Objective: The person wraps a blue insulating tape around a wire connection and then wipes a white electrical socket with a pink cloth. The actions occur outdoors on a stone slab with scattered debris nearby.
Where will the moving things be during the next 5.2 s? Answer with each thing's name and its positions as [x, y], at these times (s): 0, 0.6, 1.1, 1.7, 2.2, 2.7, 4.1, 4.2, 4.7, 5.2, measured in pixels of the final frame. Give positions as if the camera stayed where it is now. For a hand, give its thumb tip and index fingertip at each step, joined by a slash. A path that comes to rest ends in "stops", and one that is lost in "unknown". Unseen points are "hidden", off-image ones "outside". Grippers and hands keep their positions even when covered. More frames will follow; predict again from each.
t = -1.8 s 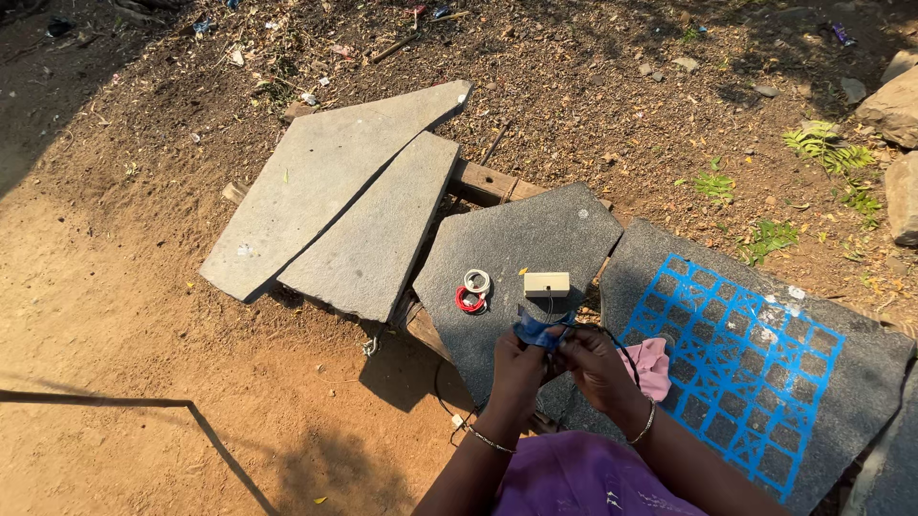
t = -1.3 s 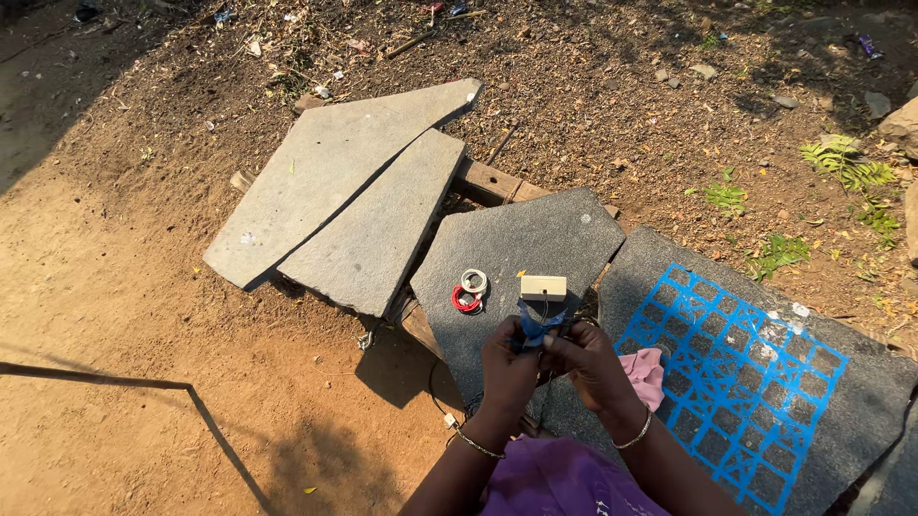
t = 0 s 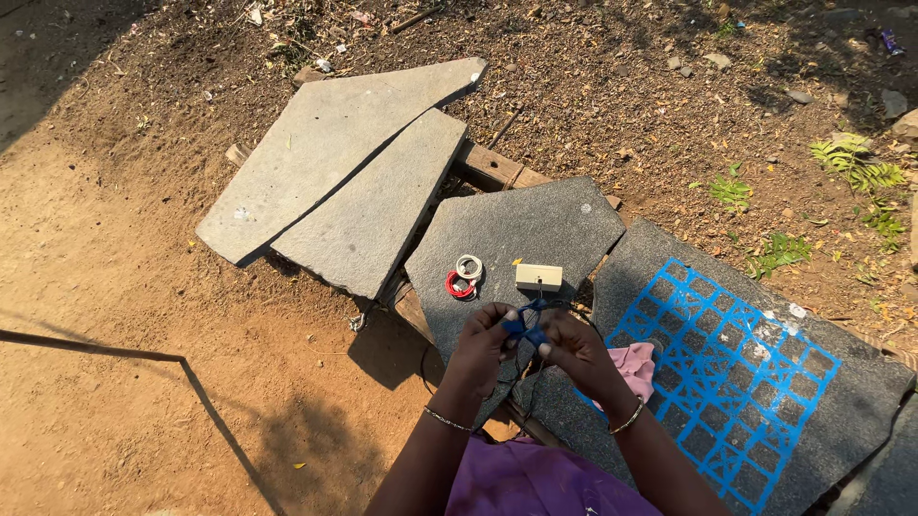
blue insulating tape strip: [525, 330] [555, 330] [558, 340] [532, 327] [547, 328] [558, 334] [542, 348] stops
black twisted electrical wire: [571, 307] [565, 323] [567, 331] [578, 316] [578, 316] [576, 315] [587, 325] [583, 329] [569, 332] [563, 337]
left hand: [515, 314]/[517, 318] [543, 329]/[539, 324] [545, 340]/[542, 338] [517, 329]/[523, 322] [533, 327]/[533, 330] [536, 336]/[537, 337] [527, 366]/[521, 344] [529, 360]/[522, 335] [533, 362]/[528, 342] [525, 355]/[521, 348]
right hand: [543, 350]/[558, 353] [574, 329]/[579, 341] [567, 344]/[569, 355] [602, 332]/[618, 323] [555, 343]/[555, 335] [552, 348]/[552, 341] [553, 363]/[553, 333] [554, 367]/[548, 352] [547, 363]/[542, 351] [537, 365]/[525, 359]

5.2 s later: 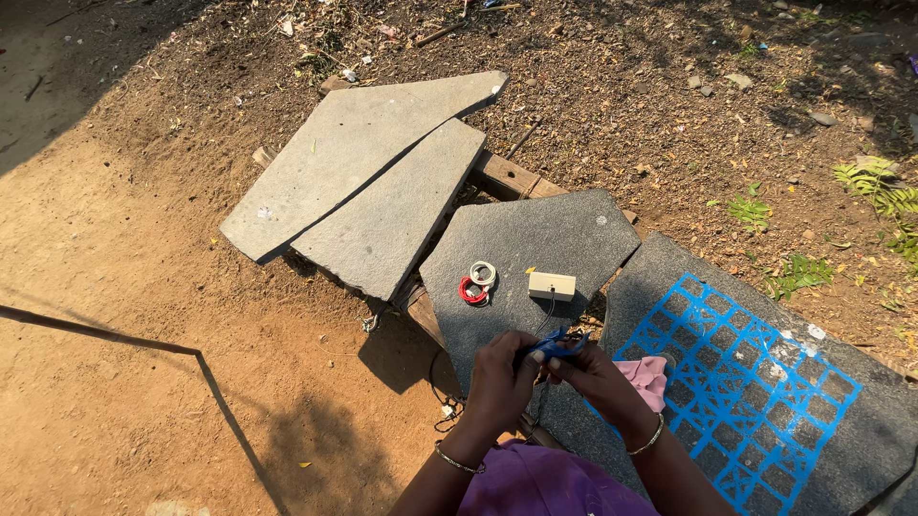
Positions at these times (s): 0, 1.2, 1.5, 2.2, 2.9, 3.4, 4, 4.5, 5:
blue insulating tape strip: [555, 347] [556, 337] [555, 336] [542, 353] [557, 349] [539, 363] [558, 376] [533, 354] [533, 362]
black twisted electrical wire: [577, 337] [534, 383] [539, 382] [536, 393] [541, 392] [537, 386] [603, 425] [528, 385] [532, 398]
left hand: [539, 353]/[534, 345] [531, 345]/[538, 327] [533, 355]/[538, 330] [533, 357]/[547, 331] [536, 346]/[532, 362] [535, 342]/[530, 347] [541, 346]/[539, 346] [525, 334]/[520, 343] [529, 334]/[530, 344]
right hand: [550, 365]/[538, 359] [558, 363]/[545, 370] [560, 361]/[564, 360] [554, 353]/[556, 345] [578, 328]/[581, 321] [544, 351]/[549, 338] [548, 347]/[561, 354] [542, 359]/[545, 343] [540, 354]/[535, 342]

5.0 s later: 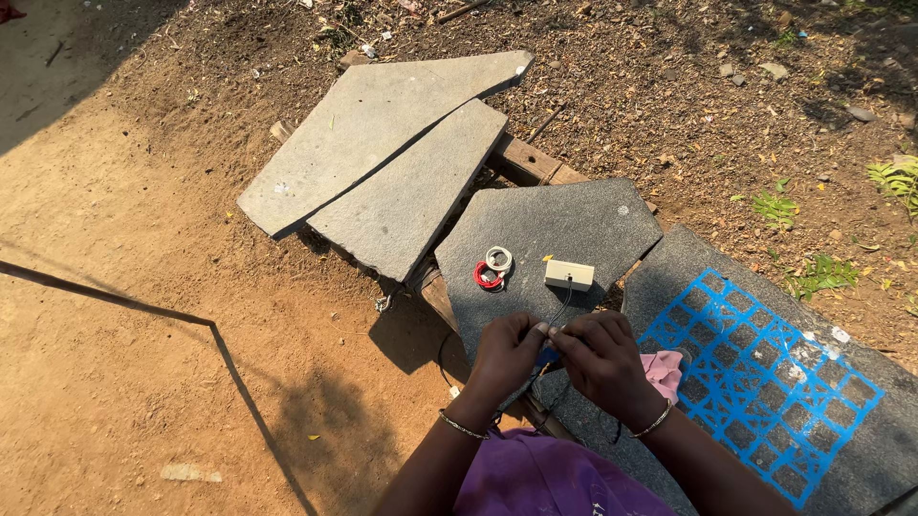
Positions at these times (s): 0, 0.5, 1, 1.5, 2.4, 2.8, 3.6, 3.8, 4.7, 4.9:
blue insulating tape strip: [548, 354] [567, 341] [577, 338] [571, 346] [573, 356] [549, 332] [523, 311] [517, 318] [503, 359] [517, 372]
black twisted electrical wire: [545, 390] [569, 369] [596, 369] [619, 380] [614, 389] [593, 357] [547, 309] [543, 321] [544, 379] [550, 391]
left hand: [544, 325]/[544, 335] [561, 329]/[561, 344] [568, 357]/[554, 352] [559, 342]/[569, 366] [560, 348]/[565, 371] [534, 329]/[533, 355] [510, 302]/[488, 327] [505, 316]/[489, 337] [493, 359]/[467, 371] [499, 364]/[494, 379]
right hand: [556, 346]/[551, 334] [582, 319]/[585, 318] [570, 316]/[569, 321] [561, 333]/[563, 329] [572, 336]/[572, 328] [670, 273]/[665, 268] [541, 344]/[550, 336] [539, 341]/[551, 334] [561, 332]/[549, 336] [538, 341]/[520, 365]

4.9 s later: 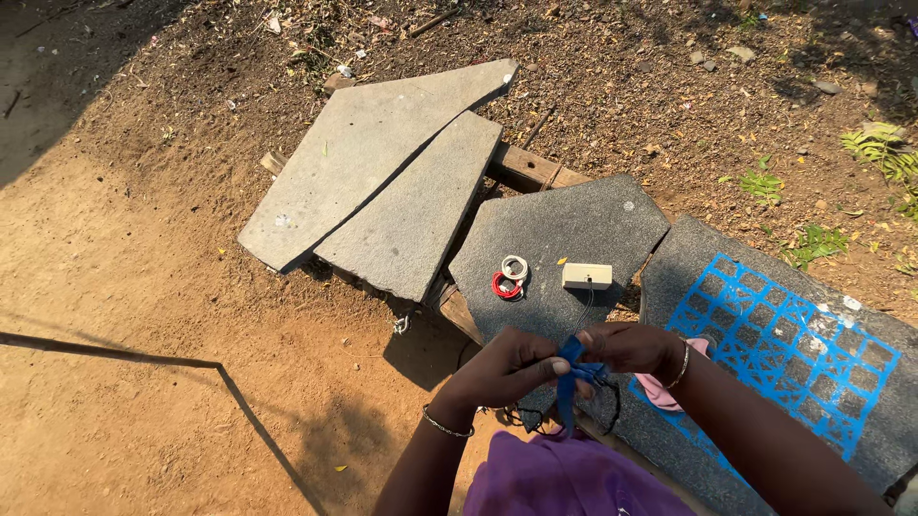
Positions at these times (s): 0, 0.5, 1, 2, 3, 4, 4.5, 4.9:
blue insulating tape strip: [572, 373] [590, 387] [589, 351] [575, 324] [559, 302] [610, 326] [624, 333] [598, 310]
black twisted electrical wire: [610, 387] [621, 403] [631, 372] [610, 334] [570, 381] [655, 343] [663, 355] [642, 338]
left hand: [564, 368]/[557, 383] [581, 391]/[554, 401] [585, 349]/[561, 346] [579, 329]/[560, 338] [550, 298]/[542, 317] [593, 316]/[581, 326] [609, 327]/[595, 333] [602, 311]/[593, 321]
right hand: [583, 339]/[566, 365] [588, 336]/[599, 344] [598, 355]/[593, 383] [590, 304]/[592, 297] [580, 332]/[574, 316] [608, 319]/[608, 338] [640, 346]/[640, 370] [600, 297]/[593, 301]

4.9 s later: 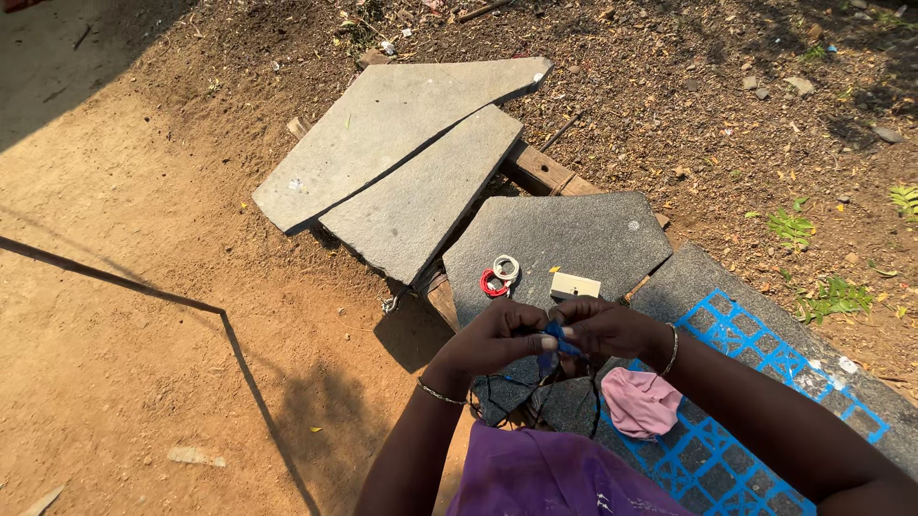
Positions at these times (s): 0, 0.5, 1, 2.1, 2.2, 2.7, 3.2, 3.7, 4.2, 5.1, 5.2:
blue insulating tape strip: [555, 343] [538, 312] [544, 326] [552, 332] [553, 331] [546, 327] [535, 308] [545, 310] [552, 313] [558, 320] [556, 322]
black twisted electrical wire: [591, 380] [553, 367] [546, 378] [591, 367] [597, 367] [545, 381] [566, 306] [582, 298] [577, 291] [556, 372] [555, 373]
left hand: [550, 346]/[542, 354] [539, 305]/[521, 327] [538, 312]/[533, 331] [556, 329]/[549, 342] [552, 332]/[553, 340] [539, 310]/[545, 324] [538, 299]/[530, 313] [543, 298]/[541, 310] [538, 295]/[540, 307] [549, 327]/[548, 326] [554, 343]/[544, 336]
right hand: [565, 328]/[558, 331] [565, 332]/[558, 321] [561, 347]/[560, 325] [576, 343]/[562, 326] [574, 329]/[561, 321] [564, 336]/[561, 330] [583, 334]/[589, 298] [557, 342]/[551, 332] [583, 345]/[576, 360] [593, 296]/[572, 293] [590, 298]/[570, 293]

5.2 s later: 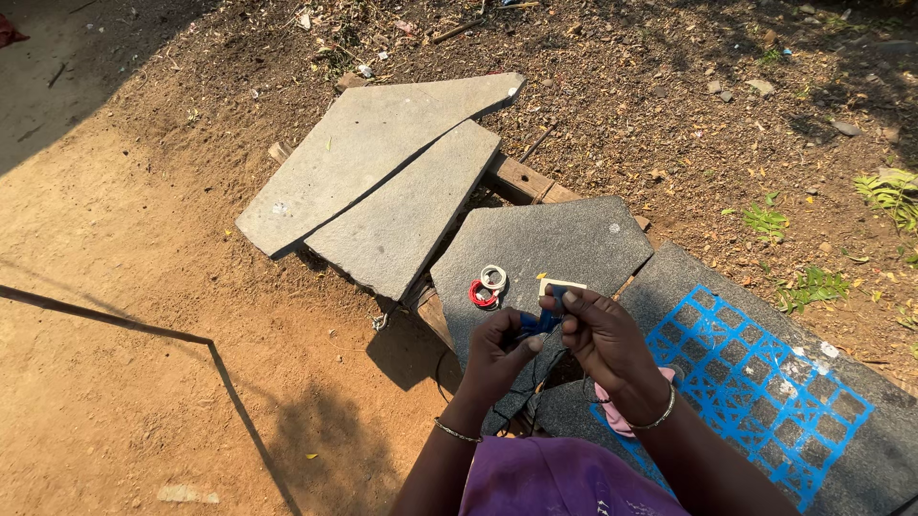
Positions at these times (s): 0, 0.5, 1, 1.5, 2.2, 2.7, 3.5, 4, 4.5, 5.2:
blue insulating tape strip: [542, 320] [525, 317] [540, 323] [538, 319] [556, 331] [567, 332] [548, 340] [563, 327] [566, 326] [575, 322]
black twisted electrical wire: [545, 370] [561, 335] [588, 337] [584, 313] [548, 380] [549, 381] [589, 379] [553, 367] [543, 374] [536, 336]
left hand: [541, 340]/[532, 334] [528, 327]/[522, 333] [540, 326]/[533, 341] [541, 329]/[531, 304] [539, 333]/[550, 316] [557, 339]/[561, 326] [561, 348]/[549, 336] [539, 325]/[540, 332] [538, 323]/[536, 326] [552, 373]/[527, 294]
right hand: [573, 295]/[554, 292] [597, 338]/[579, 340] [545, 335]/[551, 301] [549, 330]/[547, 336] [563, 342]/[565, 358] [586, 322]/[578, 334] [567, 340]/[557, 355] [561, 343]/[557, 336] [552, 348]/[563, 349] [573, 329]/[561, 335]

